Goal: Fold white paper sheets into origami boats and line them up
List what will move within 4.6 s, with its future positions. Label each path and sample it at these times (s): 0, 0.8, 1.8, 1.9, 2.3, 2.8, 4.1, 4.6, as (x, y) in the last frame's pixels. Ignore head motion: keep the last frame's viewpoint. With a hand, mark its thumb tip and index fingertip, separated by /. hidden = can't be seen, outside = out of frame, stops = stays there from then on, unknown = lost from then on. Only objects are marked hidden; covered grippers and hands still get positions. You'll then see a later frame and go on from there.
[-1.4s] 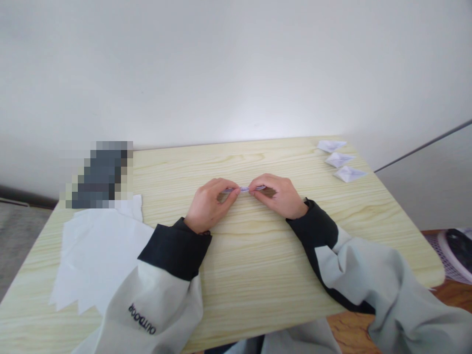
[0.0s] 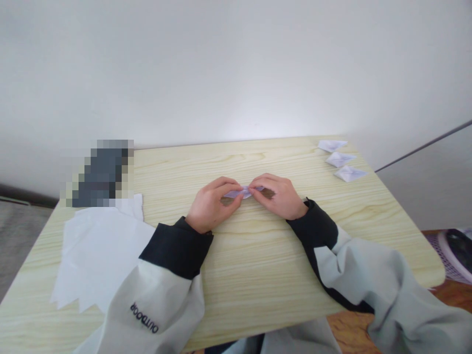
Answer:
left hand: (241, 196)/(244, 191) (242, 195)/(242, 189) (242, 195)/(241, 188) (242, 194)/(242, 188) (240, 192)/(241, 184) (233, 188)/(232, 184) stops
right hand: (252, 191)/(249, 192) (245, 194)/(243, 190) (247, 194)/(244, 189) (246, 194)/(245, 189) (248, 192)/(245, 183) (253, 189)/(255, 180) (255, 183)/(255, 185) (257, 181)/(255, 182)

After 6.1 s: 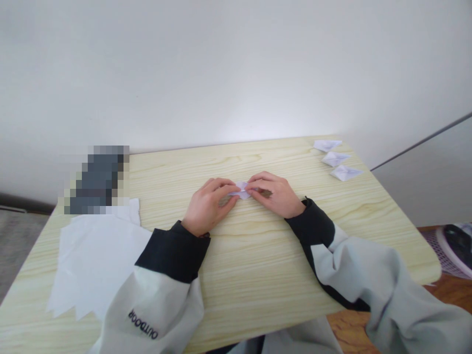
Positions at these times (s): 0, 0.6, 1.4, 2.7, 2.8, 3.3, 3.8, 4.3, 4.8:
white origami paper boat: (243, 191) (243, 189) (265, 185) (356, 191) stops
white paper sheet: hidden hidden hidden hidden hidden (103, 260) (94, 258) (89, 258) (117, 244)
stack of white paper sheets: (97, 261) (97, 261) (97, 261) (97, 261) (97, 261) (97, 261) (97, 261) (97, 261) (113, 250)
left hand: (236, 197)/(241, 191) (235, 195)/(241, 187) (241, 199)/(244, 195) (245, 205)/(249, 196) (242, 214)/(246, 201) (151, 260)/(147, 246) (131, 260)/(137, 255) (128, 254)/(132, 257) (161, 237)/(166, 229)
right hand: (249, 192)/(244, 192) (250, 191)/(244, 187) (279, 179)/(276, 180) (312, 196)/(306, 192) (288, 199)/(282, 196) (237, 206)/(232, 205) (239, 205)/(234, 205) (238, 206)/(234, 207) (236, 209)/(230, 206)

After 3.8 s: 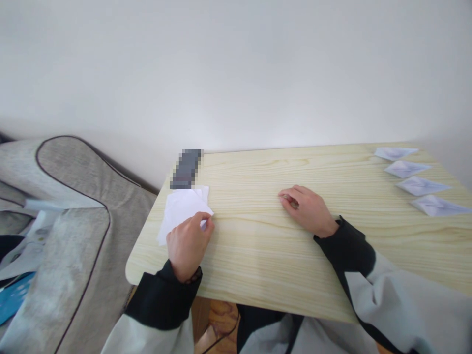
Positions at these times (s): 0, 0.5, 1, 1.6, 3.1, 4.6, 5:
white paper sheet: (188, 213) (187, 212) (204, 206) (192, 210) (287, 183) (286, 191) (286, 190)
stack of white paper sheets: (183, 214) (183, 214) (198, 211) (192, 215) (196, 209) stops
left hand: (206, 220)/(208, 220) (206, 215)/(206, 219) (228, 208)/(230, 204) (206, 230)/(207, 222) (281, 182)/(276, 179) stops
right hand: (284, 198)/(279, 198) (284, 199)/(280, 199) (282, 201)/(276, 198) (283, 202)/(276, 199) (300, 182)/(297, 171) (297, 188)/(298, 180) (298, 185)/(298, 180)

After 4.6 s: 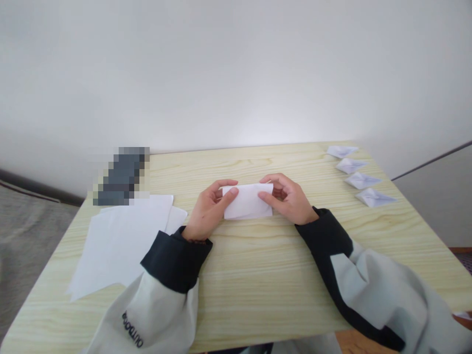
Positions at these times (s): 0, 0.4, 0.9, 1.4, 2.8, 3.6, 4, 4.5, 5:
white paper sheet: (248, 201) (247, 199) (247, 202) (247, 201) (246, 202) (247, 203) (250, 210) (254, 218) (241, 209)
left hand: (240, 190)/(238, 185) (240, 190)/(235, 183) (240, 190)/(236, 185) (240, 190)/(236, 185) (239, 190)/(237, 186) (240, 188)/(238, 188) (247, 197)/(247, 196) (250, 200)/(251, 201) (237, 190)/(235, 191)
right hand: (260, 196)/(261, 186) (261, 193)/(261, 186) (262, 191)/(262, 187) (262, 192)/(260, 186) (262, 193)/(259, 186) (260, 199)/(255, 186) (253, 199)/(250, 198) (255, 201)/(255, 203) (263, 200)/(265, 204)

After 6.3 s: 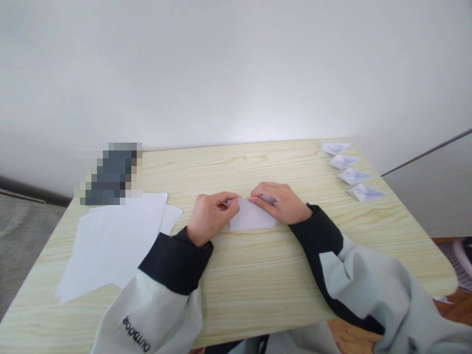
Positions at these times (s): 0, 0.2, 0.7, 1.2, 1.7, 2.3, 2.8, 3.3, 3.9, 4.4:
white paper sheet: (251, 213) (258, 206) (247, 208) (246, 214) (244, 213) (247, 210) (250, 201) stops
left hand: (236, 201)/(239, 200) (225, 197)/(230, 198) (233, 194)/(234, 200) (238, 199)/(237, 203) (237, 198)/(236, 201) (234, 196)/(235, 199) (243, 205)/(246, 194) (241, 202)/(245, 189) stops
right hand: (251, 200)/(252, 203) (258, 194)/(257, 197) (254, 193)/(258, 199) (254, 193)/(253, 197) (262, 194)/(254, 197) (253, 193)/(254, 198) (256, 188)/(259, 185) (258, 198)/(246, 194) (260, 197)/(249, 195) (261, 199)/(250, 197)

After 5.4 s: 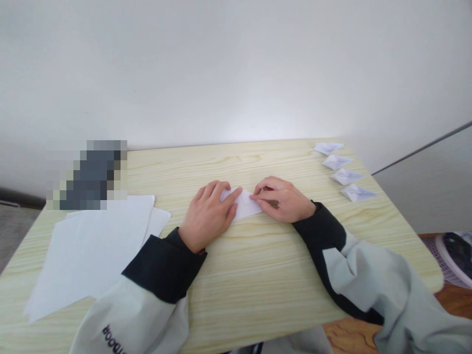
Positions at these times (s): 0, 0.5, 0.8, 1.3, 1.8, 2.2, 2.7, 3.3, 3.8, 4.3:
white paper sheet: (243, 204) (243, 204) (244, 204) (241, 206) (235, 212) (235, 216) (233, 214) (235, 220) (240, 226) (237, 225)
left hand: (236, 205)/(242, 190) (236, 204)/(242, 189) (235, 203)/(241, 189) (236, 201)/(236, 187) (229, 199)/(232, 196) (235, 198)/(237, 202) (233, 198)/(234, 204) (235, 201)/(235, 207) (231, 207)/(231, 216) (237, 204)/(234, 214)
right hand: (259, 201)/(252, 203) (257, 200)/(255, 201) (266, 203)/(266, 207) (252, 197)/(248, 192) (246, 197)/(246, 198) (243, 201)/(245, 201) (251, 202)/(252, 207) (246, 202)/(248, 208) (249, 205)/(253, 212) (248, 206)/(259, 213)

